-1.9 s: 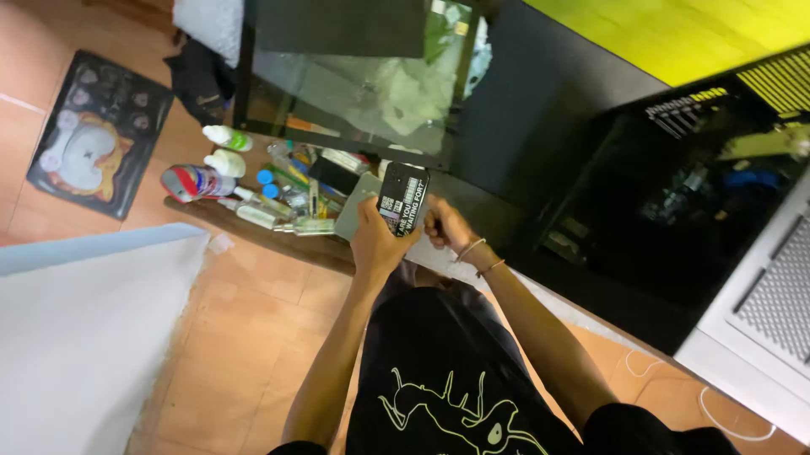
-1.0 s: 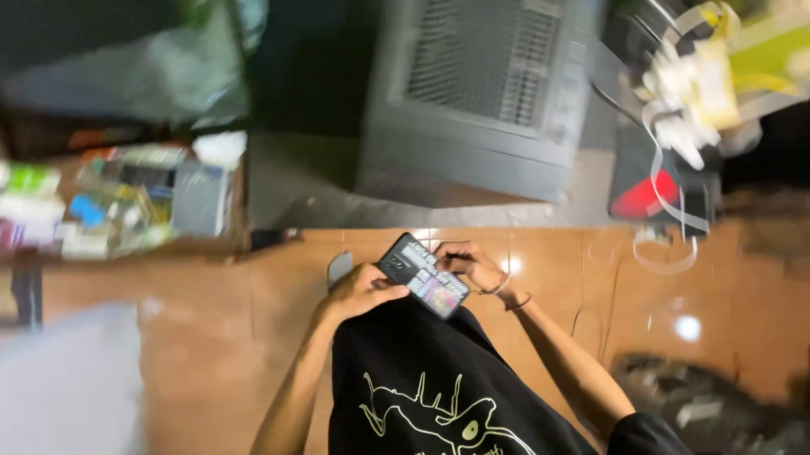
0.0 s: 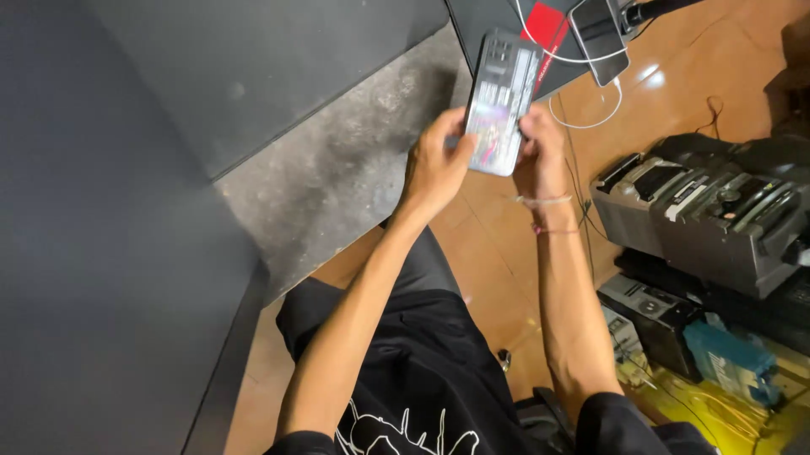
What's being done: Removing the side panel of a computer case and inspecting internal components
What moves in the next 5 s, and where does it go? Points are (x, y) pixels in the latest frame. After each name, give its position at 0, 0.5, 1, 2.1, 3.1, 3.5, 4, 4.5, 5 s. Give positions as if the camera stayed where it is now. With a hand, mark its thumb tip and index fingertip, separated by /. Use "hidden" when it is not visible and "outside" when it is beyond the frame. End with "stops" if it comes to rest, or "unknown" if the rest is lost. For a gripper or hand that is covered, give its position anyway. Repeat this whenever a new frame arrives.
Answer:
phone in printed black case: (501, 104) (572, 2) outside outside outside outside outside stops
left hand: (474, 136)/(470, 111) (535, 54)/(547, 16) outside (551, 0)/outside outside outside outside outside outside
right hand: (523, 119)/(516, 114) (591, 16)/(582, 19) outside/(624, 6) outside outside outside outside outside outside

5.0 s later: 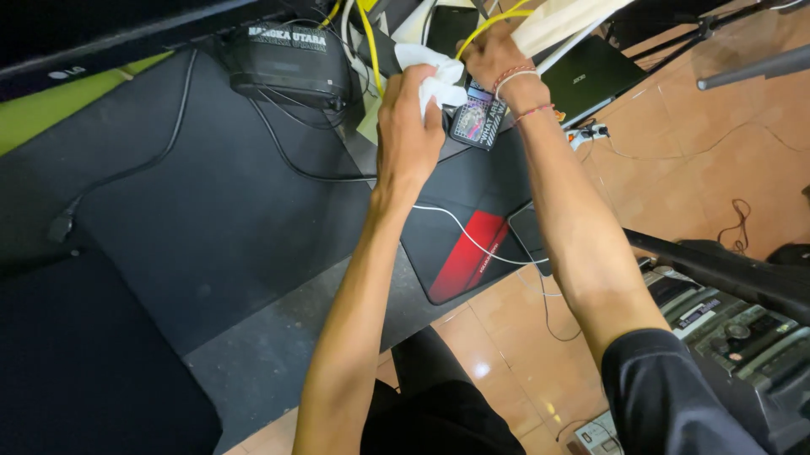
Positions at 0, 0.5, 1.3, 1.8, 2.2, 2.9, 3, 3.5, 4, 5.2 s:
crumpled white tissue: (433, 78) (426, 67) (450, 167) (380, 260) (354, 273) (330, 255) (366, 251) (501, 132) (493, 143) (493, 143)
plain black smartphone: (451, 32) (443, 25) (428, 67) stops
left hand: (429, 104)/(433, 73) (433, 111)/(427, 60) (443, 183)/(436, 157) (377, 263)/(373, 250) (348, 274)/(344, 264) (324, 261)/(317, 250) (361, 263)/(356, 240) (439, 253)/(444, 219) (424, 266)/(430, 247) outside
right hand: (461, 41)/(479, 53) (448, 33)/(482, 43) (495, 180)/(491, 175) (439, 210)/(440, 202) (354, 214)/(348, 207) (340, 225)/(344, 210) (366, 258)/(368, 225) (505, 128)/(522, 131) (506, 218)/(520, 200) outside

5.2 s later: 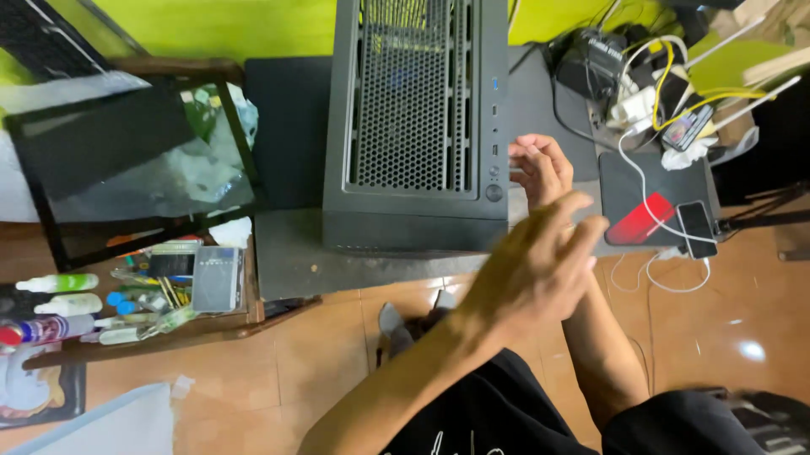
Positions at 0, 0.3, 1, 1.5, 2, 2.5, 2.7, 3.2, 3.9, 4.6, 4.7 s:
black computer case: (418, 120) (411, 104) (409, 112) (426, 110) (398, 49) (388, 42) (384, 41) (403, 48) stops
black metal side panel: hidden hidden hidden hidden (404, 103) (396, 102) (396, 99) (453, 110) stops
left hand: (584, 247)/(599, 218) (437, 148)/(398, 110) (351, 232)/(325, 218) (346, 211)/(338, 211) outside outside outside (486, 64)/(475, 3) (538, 51)/(510, 3) stops
right hand: (530, 150)/(520, 141) (512, 135)/(505, 114) outside outside (574, 36)/(570, 42) (548, 79)/(536, 78) (560, 84)/(536, 78) (547, 78)/(539, 90) (561, 76)/(554, 81) (557, 73)/(558, 60) (558, 67)/(555, 77)

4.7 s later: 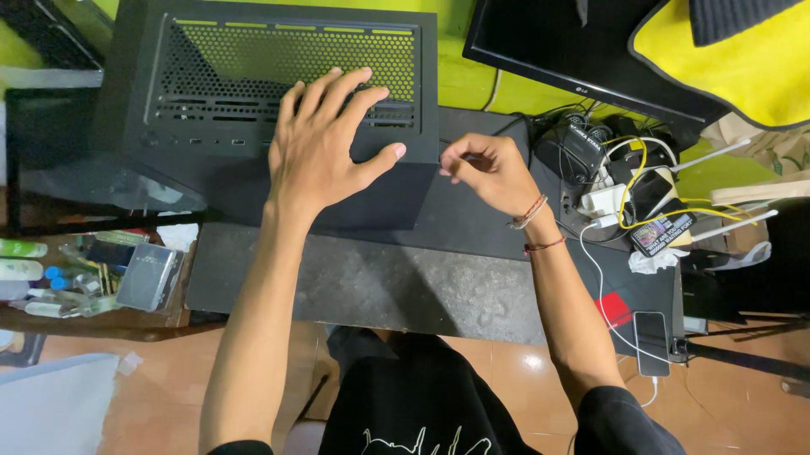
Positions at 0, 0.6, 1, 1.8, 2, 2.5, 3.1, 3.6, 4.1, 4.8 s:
black metal side panel: (256, 196) (256, 196) (256, 196) (256, 196) (256, 196) (256, 196) (256, 196) (256, 196) (256, 196) (298, 203)
small black thumbscrew: (443, 164) (441, 165) (442, 165) (444, 167) (444, 168) (449, 167) (400, 225) hidden hidden hidden
left hand: (399, 146)/(383, 93) (399, 146)/(381, 94) (398, 145)/(383, 95) (400, 148)/(383, 97) (400, 148)/(383, 97) (399, 150)/(383, 97) (347, 183)/(329, 164) (255, 228)/(207, 235) (353, 230)/(336, 231) (370, 194)/(327, 166)
right hand: (449, 160)/(445, 169) (446, 161)/(446, 165) (442, 171)/(445, 164) (447, 160)/(447, 167) (443, 173)/(448, 166) (447, 168)/(460, 169) (405, 217)/(395, 221) (442, 225)/(435, 227) (412, 227)/(412, 228) (421, 229)/(419, 232)

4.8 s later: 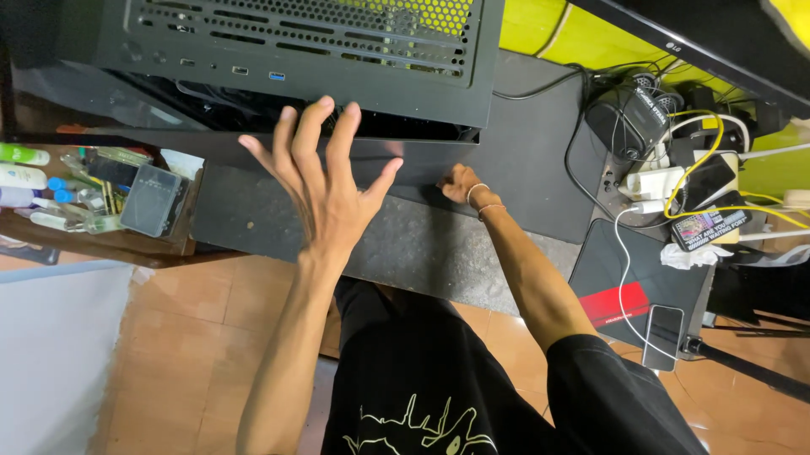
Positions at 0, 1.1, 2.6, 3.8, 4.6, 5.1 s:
black metal side panel: (310, 162) (305, 161) (318, 188) (402, 297) (524, 290) (497, 244)
left hand: (397, 151)/(350, 111) (407, 159)/(385, 133) (414, 204)/(391, 195) (445, 371)/(433, 335) (456, 250)/(447, 241) (434, 218)/(432, 218)
right hand: (443, 184)/(440, 187) (440, 185)/(454, 189) (450, 198)/(452, 192) (459, 244)/(457, 257) (599, 289)/(603, 297) (577, 252)/(587, 262)

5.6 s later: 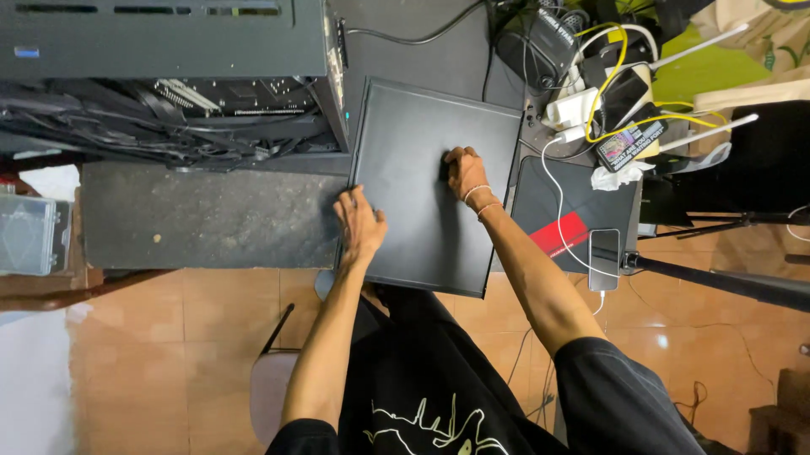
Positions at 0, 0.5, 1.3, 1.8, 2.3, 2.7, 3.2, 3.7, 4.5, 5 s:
small black thumbscrew: hidden (443, 178) (452, 193) hidden hidden hidden hidden hidden (534, 128) (534, 128)
left hand: (377, 214)/(361, 190) (413, 217)/(409, 197) (427, 207)/(432, 201) (523, 170)/(526, 151) (477, 175)/(476, 158) (480, 184)/(481, 168) (498, 180)/(503, 167) (512, 173)/(516, 160) (492, 177)/(496, 164) (495, 178)/(497, 166)
right hand: (451, 177)/(447, 162) (456, 174)/(453, 159) (459, 198)/(456, 195) (522, 167)/(516, 160) (521, 148)/(520, 141) (520, 157)/(534, 142) (575, 166)/(579, 155) (550, 151)/(553, 154) (545, 151)/(547, 143) (525, 153)/(536, 139)

